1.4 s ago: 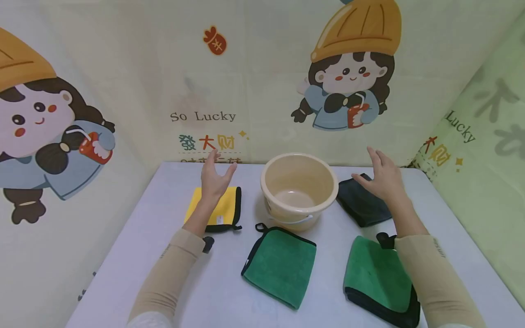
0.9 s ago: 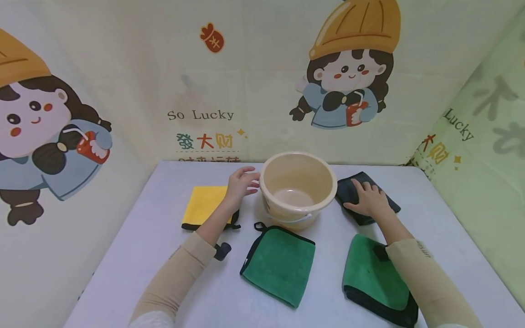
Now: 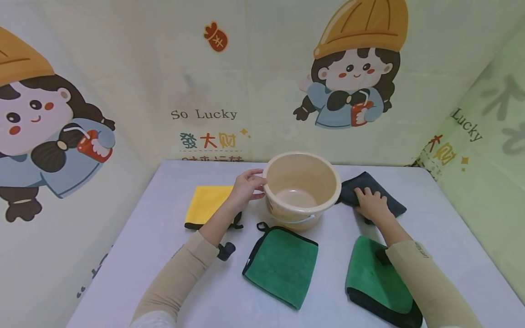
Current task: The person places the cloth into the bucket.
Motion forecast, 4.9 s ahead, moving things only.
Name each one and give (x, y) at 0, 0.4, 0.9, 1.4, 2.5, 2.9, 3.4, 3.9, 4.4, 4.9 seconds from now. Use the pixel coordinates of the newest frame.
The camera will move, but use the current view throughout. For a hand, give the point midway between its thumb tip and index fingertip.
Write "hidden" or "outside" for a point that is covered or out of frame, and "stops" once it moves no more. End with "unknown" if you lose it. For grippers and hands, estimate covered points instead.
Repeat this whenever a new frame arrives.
dark gray cloth: (371, 196) (372, 193) (373, 171) (352, 157) (308, 173) (303, 175) (301, 180) (301, 182) (302, 186) (305, 190)
right hand: (358, 200) (364, 194) (369, 168) (351, 161) (298, 183) (289, 187) (289, 191) (291, 195) (292, 201) (306, 174)

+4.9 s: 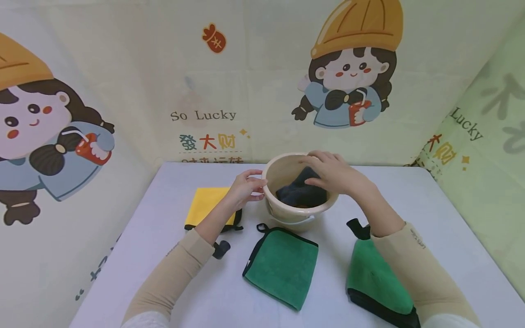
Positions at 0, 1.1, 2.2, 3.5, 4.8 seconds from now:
green cloth with black trim: (381, 282) (381, 282) (381, 282) (387, 269) (392, 245)
right hand: (304, 174) (370, 223) (362, 275) (372, 278) (380, 245)

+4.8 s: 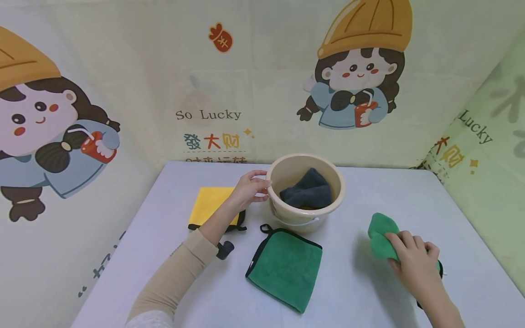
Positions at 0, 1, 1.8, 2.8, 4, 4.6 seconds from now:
green cloth with black trim: (399, 248) (379, 196) (348, 177) (326, 172) (306, 177) (304, 181)
right hand: (386, 248) (369, 202) (337, 185) (309, 179) (289, 190) (287, 193)

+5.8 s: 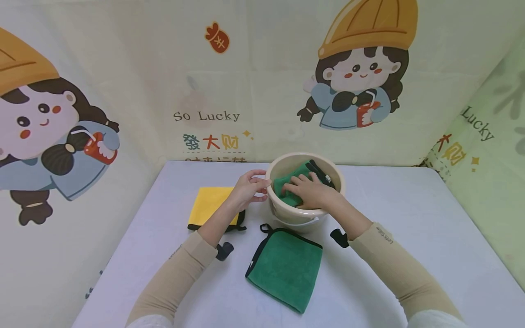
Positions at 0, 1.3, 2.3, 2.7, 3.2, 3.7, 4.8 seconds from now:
right hand: (288, 203) (314, 219) (294, 270) (288, 283) (287, 288) (291, 289) (293, 274)

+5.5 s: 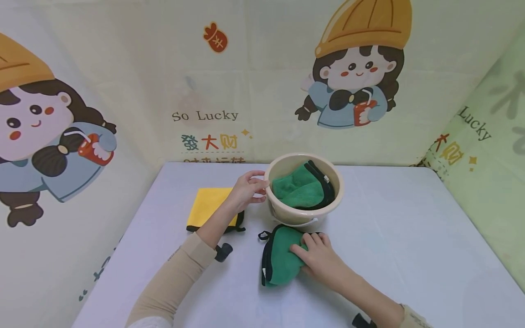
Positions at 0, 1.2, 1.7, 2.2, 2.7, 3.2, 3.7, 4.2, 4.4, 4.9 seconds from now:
green cloth with black trim: (289, 254) (300, 217) (306, 183) (311, 161) (304, 177) (301, 182) (301, 186) stops
right hand: (297, 259) (313, 213) (323, 180) (321, 161) (306, 175) (298, 185) (297, 189) (299, 197) (300, 199) (292, 192)

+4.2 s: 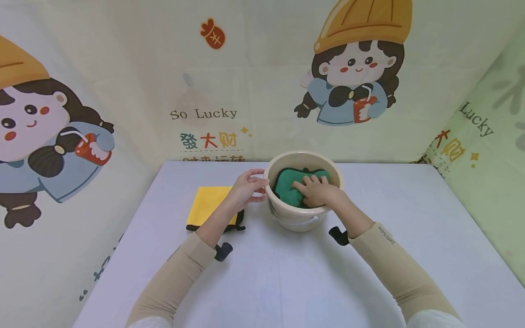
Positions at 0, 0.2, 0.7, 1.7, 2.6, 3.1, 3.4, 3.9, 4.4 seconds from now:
left hand: (267, 176) (267, 176) (266, 176) (266, 176) (251, 181) (233, 206) (230, 213) stops
right hand: (299, 195) (299, 197) (291, 190) (343, 176) stops

